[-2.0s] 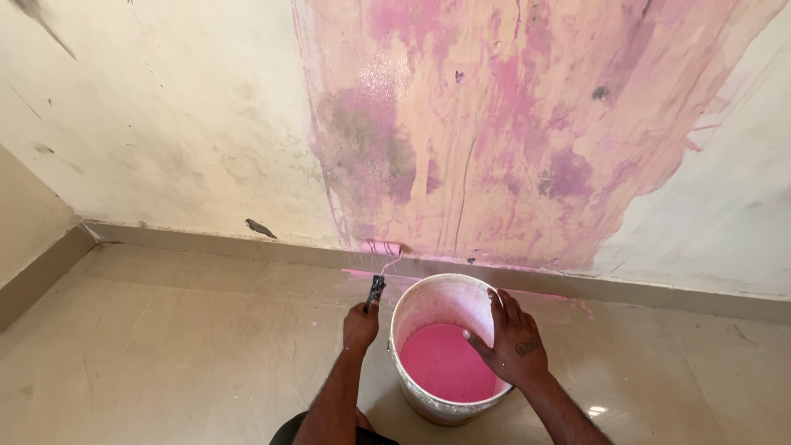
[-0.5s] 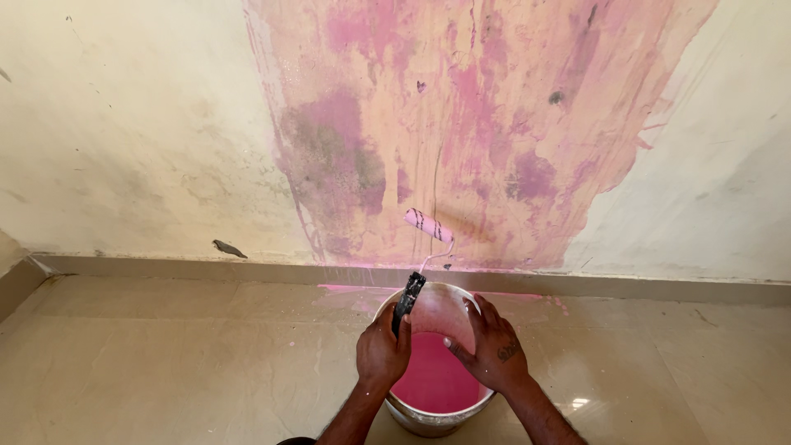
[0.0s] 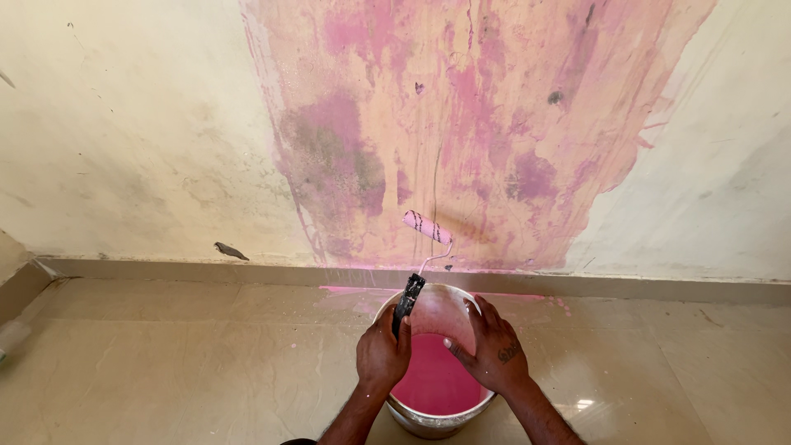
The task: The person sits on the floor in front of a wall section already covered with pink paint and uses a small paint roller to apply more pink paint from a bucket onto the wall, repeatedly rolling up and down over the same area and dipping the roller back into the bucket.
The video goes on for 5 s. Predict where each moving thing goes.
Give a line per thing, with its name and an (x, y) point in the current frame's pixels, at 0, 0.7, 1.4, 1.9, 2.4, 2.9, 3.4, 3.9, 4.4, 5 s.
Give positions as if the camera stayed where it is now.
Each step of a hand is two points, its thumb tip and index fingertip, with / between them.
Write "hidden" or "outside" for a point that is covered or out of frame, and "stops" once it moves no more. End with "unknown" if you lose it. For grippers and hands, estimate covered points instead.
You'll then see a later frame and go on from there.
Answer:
small paint roller with black handle: (418, 277) (417, 275) (417, 273) (417, 273) (417, 271) (459, 264) (503, 221) (526, 177) (509, 90) (527, 184)
left hand: (407, 318)/(396, 306) (406, 317)/(395, 303) (407, 310)/(399, 303) (407, 311)/(398, 304) (408, 310)/(403, 308) (450, 331)/(442, 308) (386, 319)/(376, 301) (381, 319)/(379, 303) stops
right hand: (447, 341)/(470, 300) (449, 340)/(471, 297) (447, 331)/(468, 291) (446, 332)/(469, 293) (444, 324)/(456, 302) (452, 289)/(448, 301) (511, 259)/(523, 260) (528, 214)/(540, 209) (514, 136)/(522, 139) (529, 219)/(538, 220)

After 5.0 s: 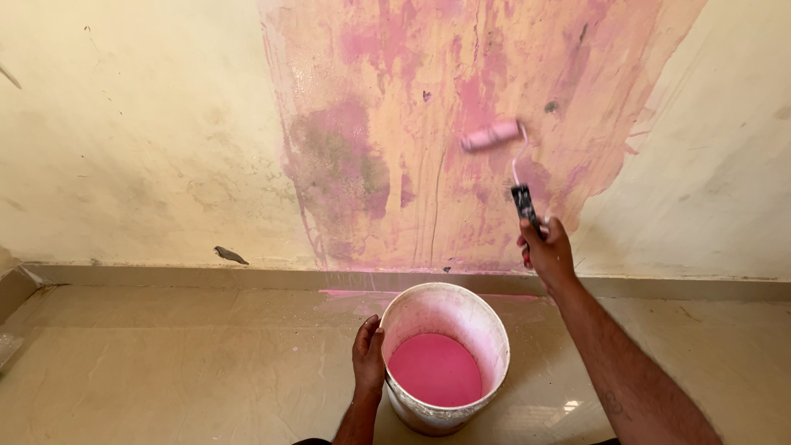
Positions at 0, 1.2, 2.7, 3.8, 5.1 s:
small paint roller with black handle: (519, 189) (485, 83) (535, 318) (439, 279) (465, 182)
right hand: (522, 222)/(529, 223) (494, 126)/(504, 125) (529, 335)/(531, 341) (437, 277)/(441, 264) (471, 175)/(477, 158)

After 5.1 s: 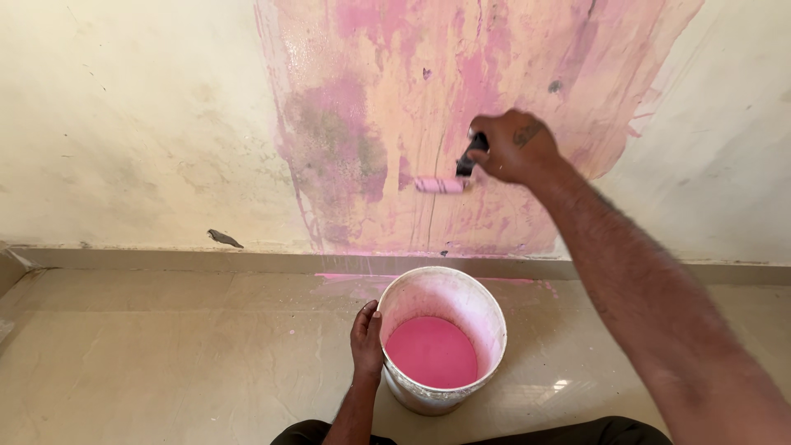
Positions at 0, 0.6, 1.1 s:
small paint roller with black handle: (465, 164) (497, 15) outside
right hand: (471, 157)/(477, 139) (525, 5)/outside (526, 23)/(548, 7)

